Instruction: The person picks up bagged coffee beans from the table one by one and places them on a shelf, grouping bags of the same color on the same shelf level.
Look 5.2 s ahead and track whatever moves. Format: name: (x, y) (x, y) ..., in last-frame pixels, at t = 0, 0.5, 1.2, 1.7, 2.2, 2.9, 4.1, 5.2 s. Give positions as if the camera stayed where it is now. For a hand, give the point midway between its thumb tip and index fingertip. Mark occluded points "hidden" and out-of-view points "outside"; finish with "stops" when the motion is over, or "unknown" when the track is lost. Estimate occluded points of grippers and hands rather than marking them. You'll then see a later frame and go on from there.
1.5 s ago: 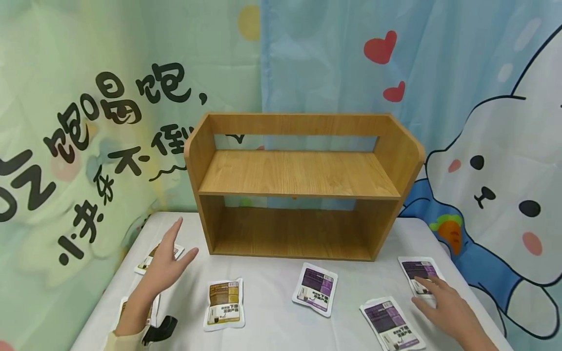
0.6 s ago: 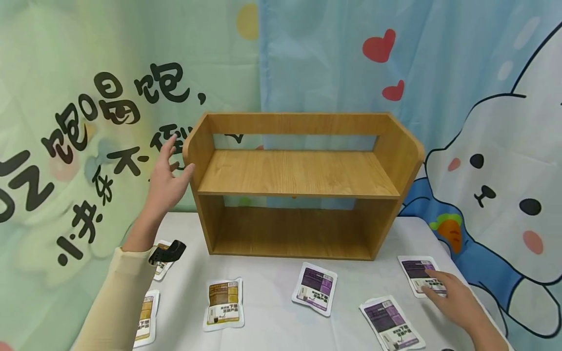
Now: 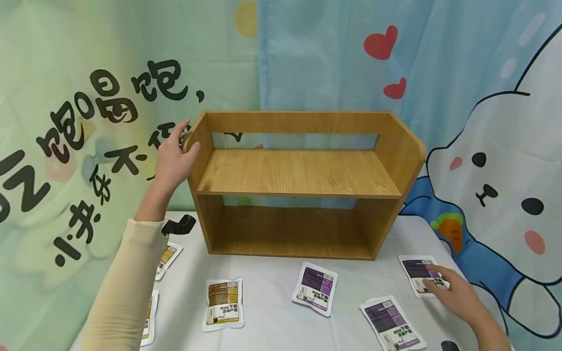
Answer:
purple and white coffee bag: (424, 276) (424, 276) (423, 276) (421, 277) (412, 271) (399, 269) (324, 209) (251, 157)
right hand: (432, 265) (432, 259) (432, 261) (427, 260) (419, 253) (408, 251) (337, 198) (268, 150)

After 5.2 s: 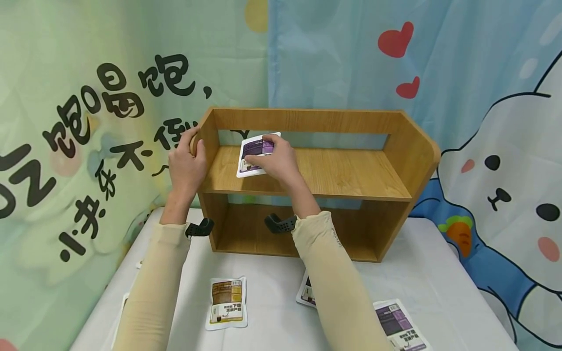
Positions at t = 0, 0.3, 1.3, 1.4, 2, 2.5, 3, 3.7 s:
purple and white coffee bag: (258, 155) (252, 155) (244, 162) stops
right hand: (276, 149) (268, 149) (262, 159) (261, 159) (259, 160) (269, 163) (301, 180) (359, 230)

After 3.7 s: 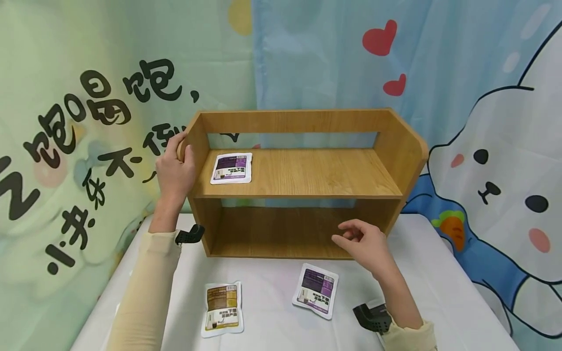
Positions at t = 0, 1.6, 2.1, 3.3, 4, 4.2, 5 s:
purple and white coffee bag: hidden hidden (383, 323) (340, 253) (322, 207) (315, 193) (297, 156)

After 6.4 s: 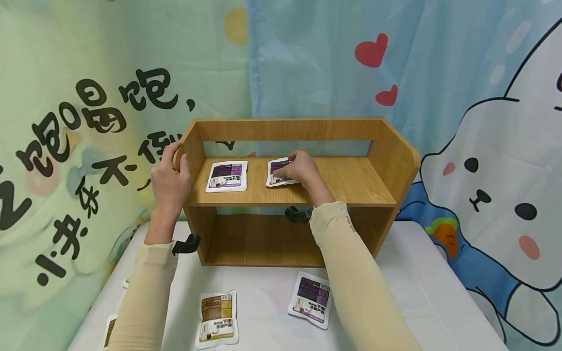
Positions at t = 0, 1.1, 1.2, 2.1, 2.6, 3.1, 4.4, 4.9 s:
purple and white coffee bag: (311, 299) (311, 299) (311, 299) (311, 299) (311, 299) (311, 299) (301, 297) (298, 288)
right hand: (301, 167) (304, 166) (305, 166) (344, 208) (351, 244) (343, 270) (316, 282) (310, 272)

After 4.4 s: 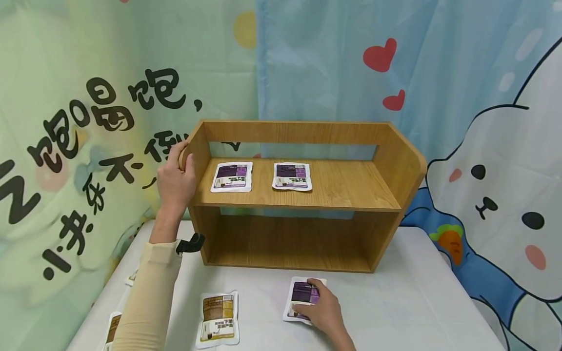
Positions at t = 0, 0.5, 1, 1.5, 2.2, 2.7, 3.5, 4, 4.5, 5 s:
purple and white coffee bag: (304, 300) (300, 291) (314, 267) (333, 230) (352, 175) (348, 169) (347, 174) stops
right hand: (319, 285) (313, 276) (323, 254) (342, 220) (360, 170) (357, 164) (355, 168) (356, 171) (356, 171) (363, 155)

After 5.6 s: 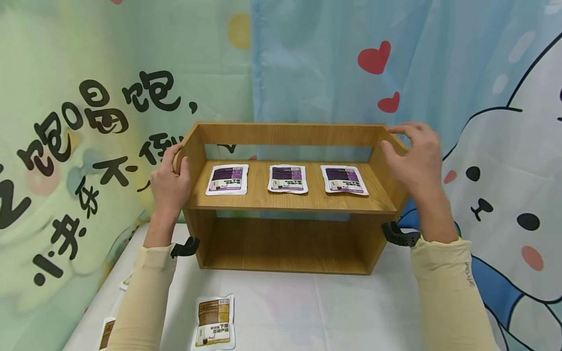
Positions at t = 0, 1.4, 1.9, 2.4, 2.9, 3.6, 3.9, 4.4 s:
yellow-brown and white coffee bag: (214, 323) (214, 323) (214, 323) (214, 323) (214, 323) (213, 320) (214, 314) (216, 298)
left hand: (209, 152) (209, 152) (205, 168) (225, 241) (236, 287) (240, 297) (243, 298) (244, 280)
right hand: (398, 138) (415, 158) stops

